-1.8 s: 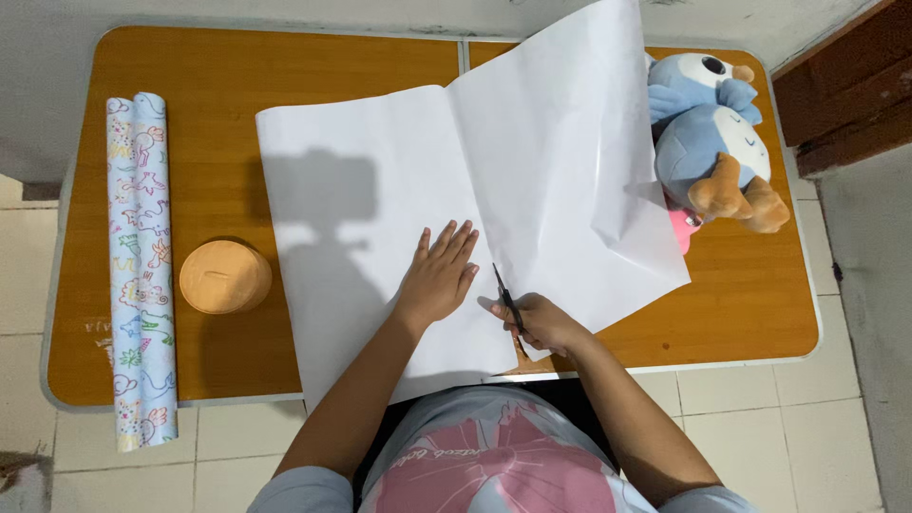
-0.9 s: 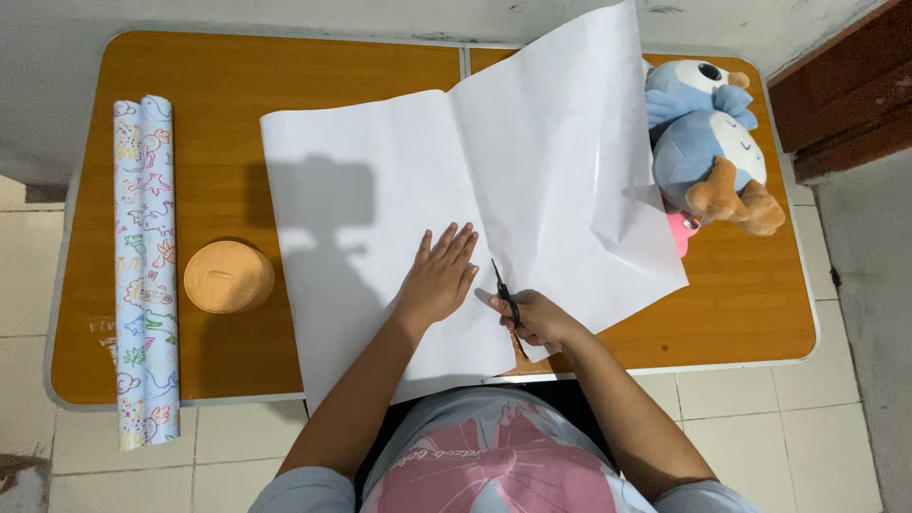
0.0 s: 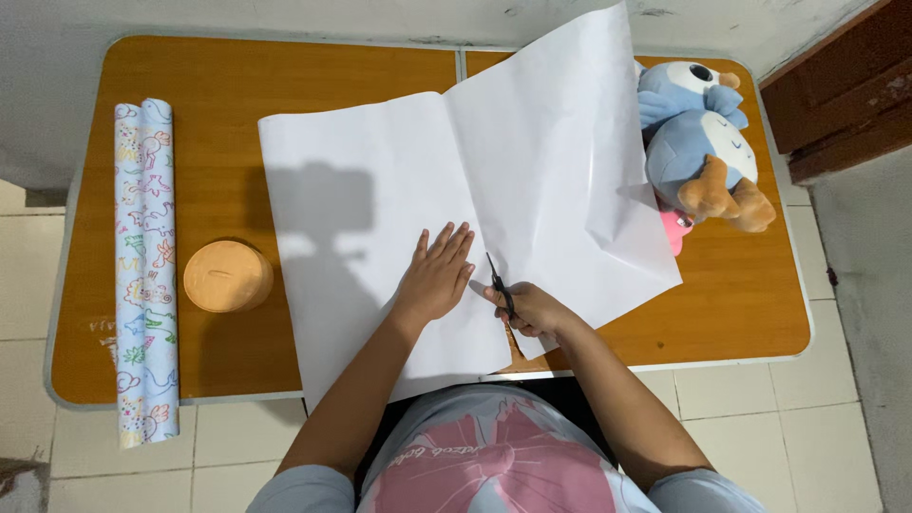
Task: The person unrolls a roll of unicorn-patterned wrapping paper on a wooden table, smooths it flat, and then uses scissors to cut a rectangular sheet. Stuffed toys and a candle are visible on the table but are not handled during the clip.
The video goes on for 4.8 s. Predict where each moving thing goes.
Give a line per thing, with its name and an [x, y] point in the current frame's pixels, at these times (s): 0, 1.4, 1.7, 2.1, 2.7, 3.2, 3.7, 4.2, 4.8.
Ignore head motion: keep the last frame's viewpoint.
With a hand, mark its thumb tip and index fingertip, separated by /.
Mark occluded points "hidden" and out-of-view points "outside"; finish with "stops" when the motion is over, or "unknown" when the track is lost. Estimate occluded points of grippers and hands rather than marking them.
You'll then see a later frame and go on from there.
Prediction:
black scissors: [499, 285] [498, 280] [498, 276] [496, 274] [494, 270] [492, 266] [492, 265] stops
right hand: [483, 287]/[506, 316] [477, 279]/[502, 309] [478, 276]/[502, 308] [476, 272]/[502, 304] [475, 269]/[498, 300] [472, 266]/[495, 295] [471, 264]/[492, 292] [470, 262]/[488, 289] [469, 257]/[488, 285]

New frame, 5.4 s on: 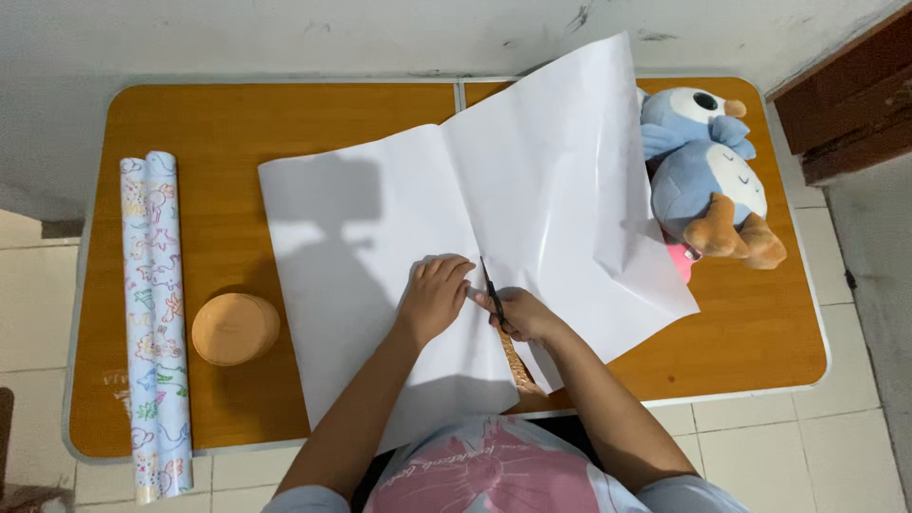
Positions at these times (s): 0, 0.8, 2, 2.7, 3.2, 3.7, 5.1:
black scissors: [492, 291] [489, 289] [488, 281] [489, 278] [487, 276] [485, 271] [482, 266]
right hand: [474, 293]/[493, 319] [470, 290]/[491, 318] [467, 288]/[494, 313] [469, 279]/[491, 306] [466, 276]/[489, 303] [464, 272]/[486, 300] [462, 268]/[480, 292]

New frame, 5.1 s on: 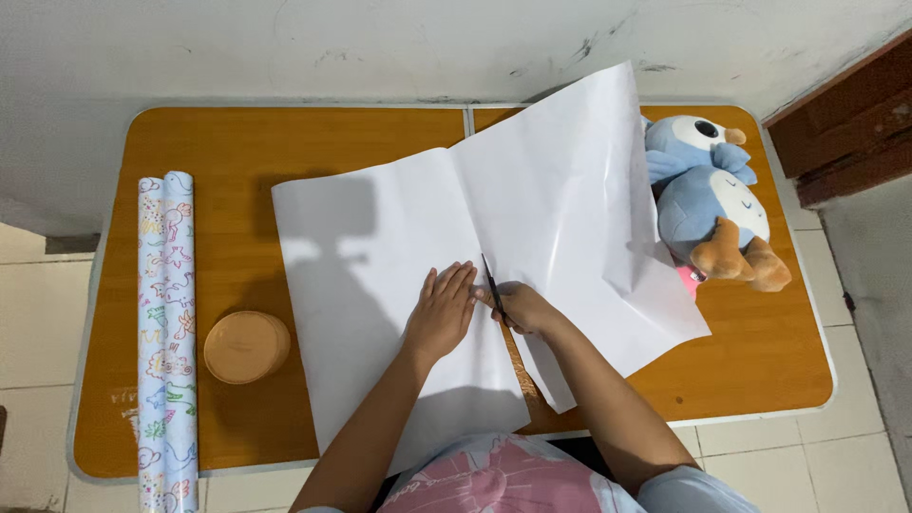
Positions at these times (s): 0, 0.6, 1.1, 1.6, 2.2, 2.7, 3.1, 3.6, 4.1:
black scissors: [493, 286] [492, 283] [492, 279] [489, 276] [489, 272] stops
right hand: [474, 289]/[490, 313] [472, 284]/[490, 310] [472, 280]/[490, 306] [470, 277]/[489, 303] [470, 275]/[491, 300] [469, 270]/[488, 297] stops

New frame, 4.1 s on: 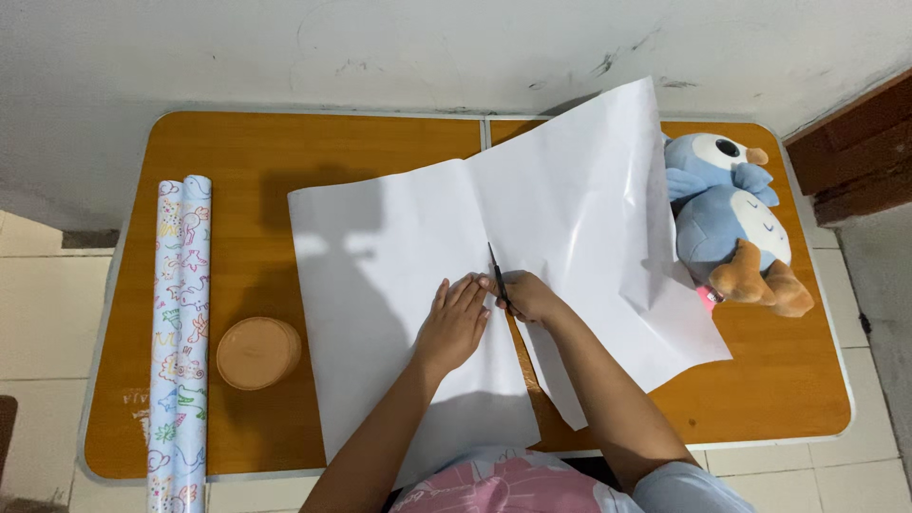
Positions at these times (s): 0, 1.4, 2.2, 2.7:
black scissors: [499, 276] [494, 266] [494, 259] [493, 255]
left hand: [488, 312]/[483, 284] [475, 273]/[472, 239] stops
right hand: [479, 276]/[498, 302] [474, 268]/[491, 293] [476, 261]/[493, 285] [474, 256]/[490, 282]

